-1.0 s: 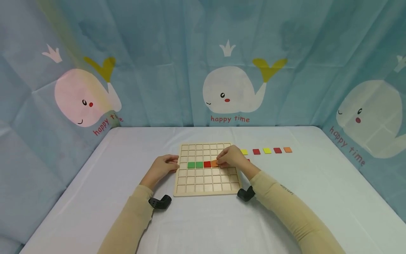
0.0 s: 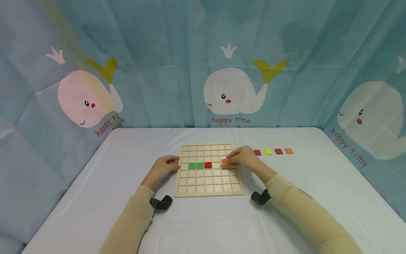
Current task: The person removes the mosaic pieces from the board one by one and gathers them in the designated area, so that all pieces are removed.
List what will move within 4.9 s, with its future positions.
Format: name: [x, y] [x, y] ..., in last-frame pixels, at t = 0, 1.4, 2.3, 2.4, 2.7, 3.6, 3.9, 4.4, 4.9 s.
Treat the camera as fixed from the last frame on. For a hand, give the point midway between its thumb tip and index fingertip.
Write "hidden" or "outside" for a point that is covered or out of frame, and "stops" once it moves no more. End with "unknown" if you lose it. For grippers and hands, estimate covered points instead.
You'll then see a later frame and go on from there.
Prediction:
orange square mosaic tile: [225, 162] [258, 160] stops
right hand: [223, 161] [257, 159] [260, 161] [259, 161] [260, 161] [246, 153] [232, 155] [217, 160] [209, 163]

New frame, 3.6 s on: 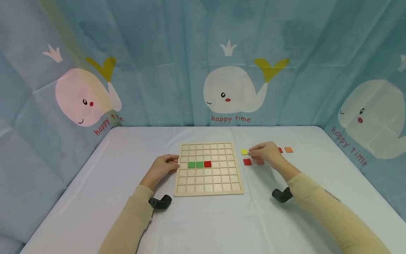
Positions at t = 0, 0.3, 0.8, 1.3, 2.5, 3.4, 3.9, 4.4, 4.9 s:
red square mosaic tile: [207, 164] [207, 164] [207, 164] [207, 164] [208, 164] [207, 164] [208, 165] [222, 162] [232, 161]
right hand: [246, 153] [232, 154] [217, 160] [209, 162] [205, 163] [204, 162] [205, 162] [219, 160] [230, 157]

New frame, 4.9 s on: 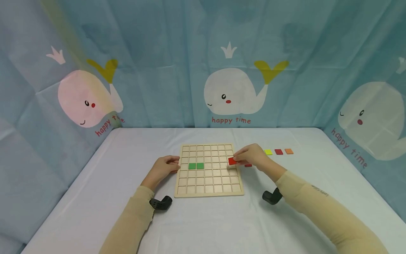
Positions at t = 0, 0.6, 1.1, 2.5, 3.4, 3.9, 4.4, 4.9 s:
red square mosaic tile: [232, 162] [247, 160] hidden [272, 162] stops
right hand: [230, 158] [247, 157] unknown

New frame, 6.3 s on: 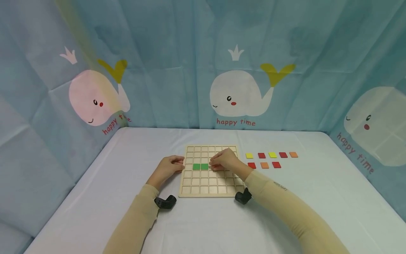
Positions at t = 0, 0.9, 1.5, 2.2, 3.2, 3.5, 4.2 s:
green square mosaic tile: [204, 167] [204, 167] [204, 166] [205, 165] [233, 160] [243, 159] [260, 159]
right hand: [206, 163] [203, 165] [202, 165] [202, 162] [232, 156] [242, 156] [259, 156]

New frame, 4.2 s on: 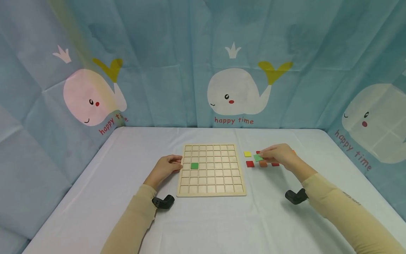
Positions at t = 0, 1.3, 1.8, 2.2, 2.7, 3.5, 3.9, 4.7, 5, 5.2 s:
green square mosaic tile: [258, 157] [283, 159] [286, 161] stops
right hand: [257, 154] [285, 155] [288, 159] [288, 159] [288, 160] [258, 150] [234, 152] [204, 161] [198, 164] [196, 164]

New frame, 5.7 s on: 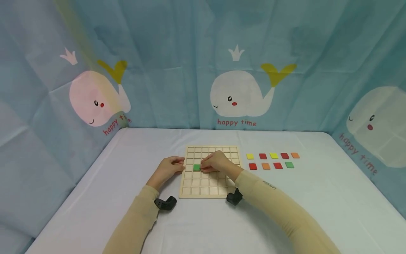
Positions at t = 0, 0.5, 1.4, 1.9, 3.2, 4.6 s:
green square mosaic tile: [197, 167] [197, 167] [197, 167] [197, 167] [224, 161] [255, 160]
right hand: [196, 165] [196, 166] [195, 166] [193, 165] [222, 159] [253, 157]

